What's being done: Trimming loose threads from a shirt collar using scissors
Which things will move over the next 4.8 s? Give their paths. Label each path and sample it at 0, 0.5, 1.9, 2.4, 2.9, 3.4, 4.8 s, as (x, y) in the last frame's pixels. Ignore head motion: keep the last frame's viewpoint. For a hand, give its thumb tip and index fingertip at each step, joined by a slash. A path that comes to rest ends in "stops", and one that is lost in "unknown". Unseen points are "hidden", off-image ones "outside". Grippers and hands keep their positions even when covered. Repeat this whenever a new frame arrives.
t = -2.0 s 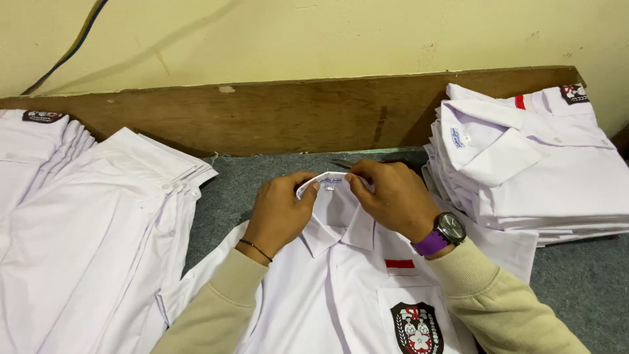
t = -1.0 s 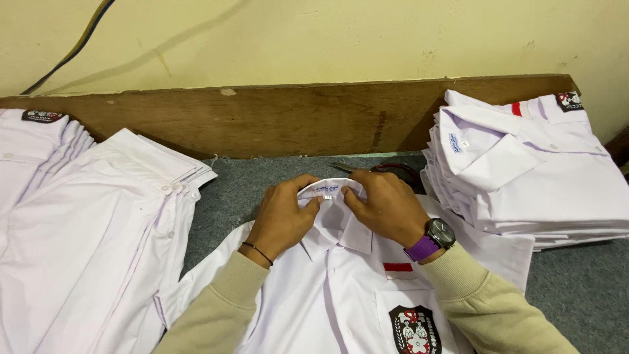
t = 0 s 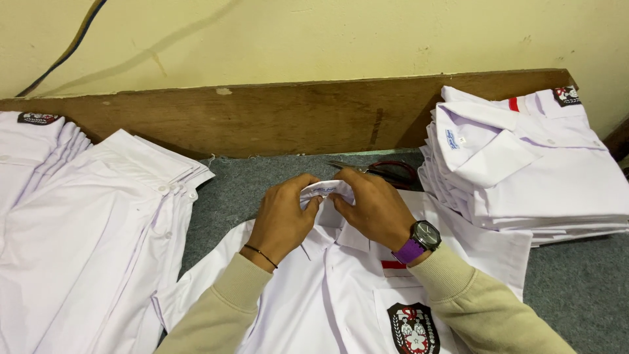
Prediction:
left hand: (315, 200)/(323, 187) (318, 200)/(325, 190) (284, 202)/(305, 182) (298, 202)/(308, 181) (301, 190)/(310, 179) (309, 189)/(311, 180) (308, 181)/(315, 174)
right hand: (336, 198)/(333, 182) (333, 199)/(332, 182) (367, 177)/(352, 191) (362, 175)/(354, 197) (362, 175)/(359, 198) (358, 177)/(363, 201) (367, 166)/(352, 195)

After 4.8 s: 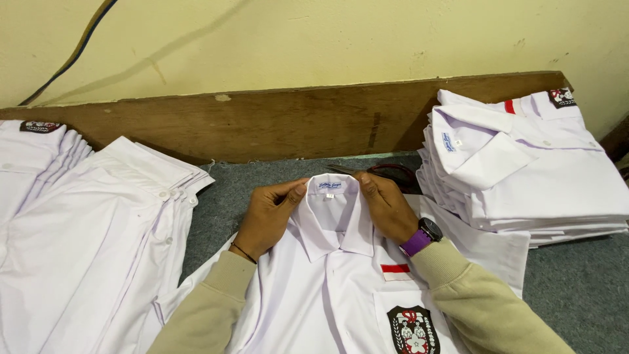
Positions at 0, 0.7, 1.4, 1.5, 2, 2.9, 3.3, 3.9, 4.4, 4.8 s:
left hand: (307, 183)/(314, 176) (307, 189)/(313, 180) (313, 194)/(313, 181) (304, 186)/(316, 183) (308, 190)/(314, 183) (307, 191)/(317, 183) (308, 190)/(317, 182) (300, 186)/(317, 181) (303, 185)/(316, 180) (316, 203)/(328, 197)
right hand: (365, 167)/(351, 196) (365, 170)/(362, 200) (364, 169)/(366, 202) (366, 170)/(367, 201) (364, 170)/(366, 202) (359, 176)/(359, 201) (358, 174)/(359, 200) (357, 177)/(356, 200) (349, 191)/(354, 176) (351, 195)/(351, 170)

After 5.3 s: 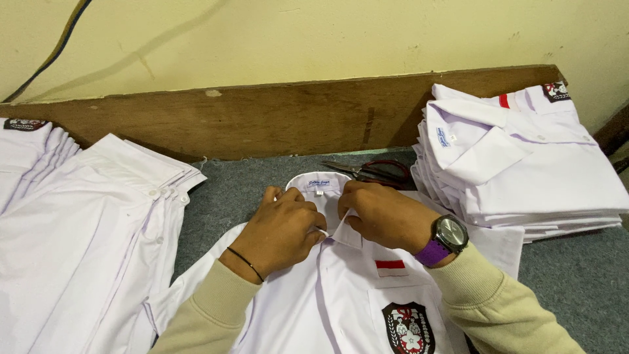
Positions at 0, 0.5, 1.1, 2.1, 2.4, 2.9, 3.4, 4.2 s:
left hand: (318, 236)/(319, 234) (331, 234)/(331, 235) (330, 231)/(328, 233) (308, 238)/(311, 228) (309, 228)/(305, 215) (315, 234)/(303, 210) (315, 241)/(301, 203) (280, 200)/(284, 161)
right hand: (348, 220)/(341, 216) (350, 220)/(341, 220) (349, 220)/(346, 214) (329, 236)/(325, 234) (329, 222)/(325, 220) (328, 220)/(323, 219) (331, 224)/(325, 219) (326, 220)/(328, 219)

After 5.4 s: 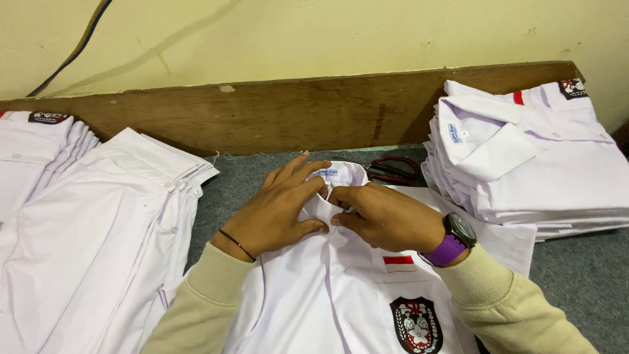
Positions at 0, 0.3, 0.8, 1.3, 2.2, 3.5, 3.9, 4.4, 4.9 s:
left hand: (321, 231)/(325, 197) (318, 230)/(332, 187) (317, 219)/(332, 187) (315, 193)/(327, 181) (303, 194)/(321, 178) (313, 232)/(320, 199) (326, 222)/(309, 204) (306, 191)/(309, 186) (313, 193)/(309, 189)
right hand: (338, 212)/(335, 215) (338, 193)/(347, 216) (355, 219)/(346, 197) (366, 192)/(347, 179) (366, 201)/(343, 172) (351, 214)/(353, 180) (364, 205)/(355, 193) (349, 194)/(356, 197) (350, 189)/(350, 184)

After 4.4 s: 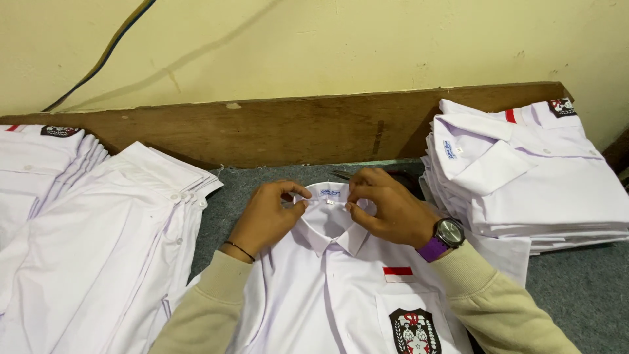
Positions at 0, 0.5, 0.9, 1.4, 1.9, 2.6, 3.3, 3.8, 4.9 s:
left hand: (305, 203)/(308, 198) (312, 204)/(309, 201) (315, 204)/(316, 198) (318, 201)/(327, 198) (312, 209)/(324, 203) (314, 213)/(323, 204) (322, 204)/(327, 200) (308, 208)/(311, 195) (302, 203)/(316, 199)
right hand: (347, 206)/(353, 209) (348, 201)/(348, 197) (348, 199)/(348, 193) (350, 202)/(345, 197) (350, 203)/(343, 199) (353, 205)/(346, 206) (345, 204)/(348, 199) (359, 205)/(355, 194) (319, 260)/(339, 257)

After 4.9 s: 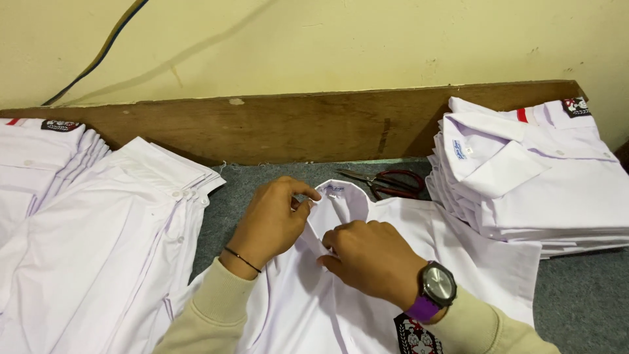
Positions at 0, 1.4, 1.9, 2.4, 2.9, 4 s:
left hand: (307, 203)/(321, 200) (362, 240)/(345, 228) (359, 248)/(347, 244) (349, 254)/(358, 261) (376, 275)/(373, 283) (279, 229)/(262, 216)
right hand: (323, 262)/(344, 259) (362, 207)/(354, 209) (353, 204)/(362, 202) (371, 194)/(379, 200) (366, 194)/(368, 195) (421, 240)/(422, 222)

